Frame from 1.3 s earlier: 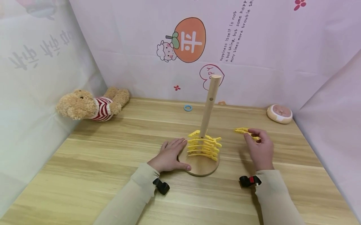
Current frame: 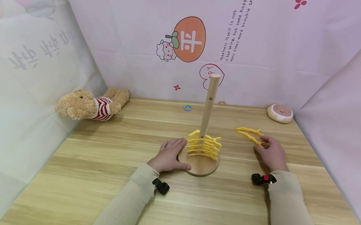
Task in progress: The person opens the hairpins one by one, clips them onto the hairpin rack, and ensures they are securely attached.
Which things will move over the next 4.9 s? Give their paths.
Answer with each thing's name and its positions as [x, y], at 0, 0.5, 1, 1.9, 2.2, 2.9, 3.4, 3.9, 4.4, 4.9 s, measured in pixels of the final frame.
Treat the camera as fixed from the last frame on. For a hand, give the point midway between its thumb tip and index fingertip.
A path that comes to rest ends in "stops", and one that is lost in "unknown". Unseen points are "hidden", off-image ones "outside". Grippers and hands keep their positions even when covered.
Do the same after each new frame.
yellow hair clip: [252, 137] [253, 138] [250, 135] [243, 129] [240, 125] [224, 124] [210, 129] [208, 129] [206, 129] [203, 130]
right hand: [260, 141] [263, 143] [263, 135] [256, 129] [258, 126] [242, 127] [228, 133] [225, 133] [221, 133] [218, 133]

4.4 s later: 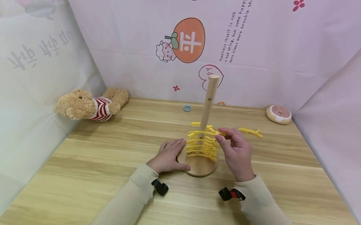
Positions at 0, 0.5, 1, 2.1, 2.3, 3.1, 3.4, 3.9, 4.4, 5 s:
yellow hair clip: [250, 131] [250, 131] [250, 131] [250, 131] [250, 131] [250, 131] [250, 131] [250, 131] [250, 131] [238, 133]
right hand: [220, 134] [217, 134] [217, 133] [222, 130] [222, 130] [233, 132] [240, 134] [251, 132] [254, 132] [250, 135]

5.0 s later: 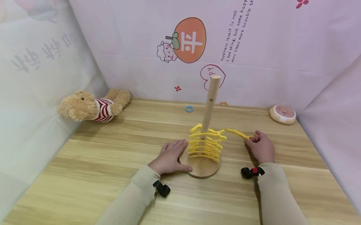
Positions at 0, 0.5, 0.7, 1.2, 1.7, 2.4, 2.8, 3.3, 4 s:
yellow hair clip: [240, 134] [247, 131] [247, 122] [248, 110] [234, 114] [212, 122] stops
right hand: [253, 136] [259, 131] [260, 126] [265, 118] [256, 123] [229, 130] [227, 130] [228, 124] [226, 127]

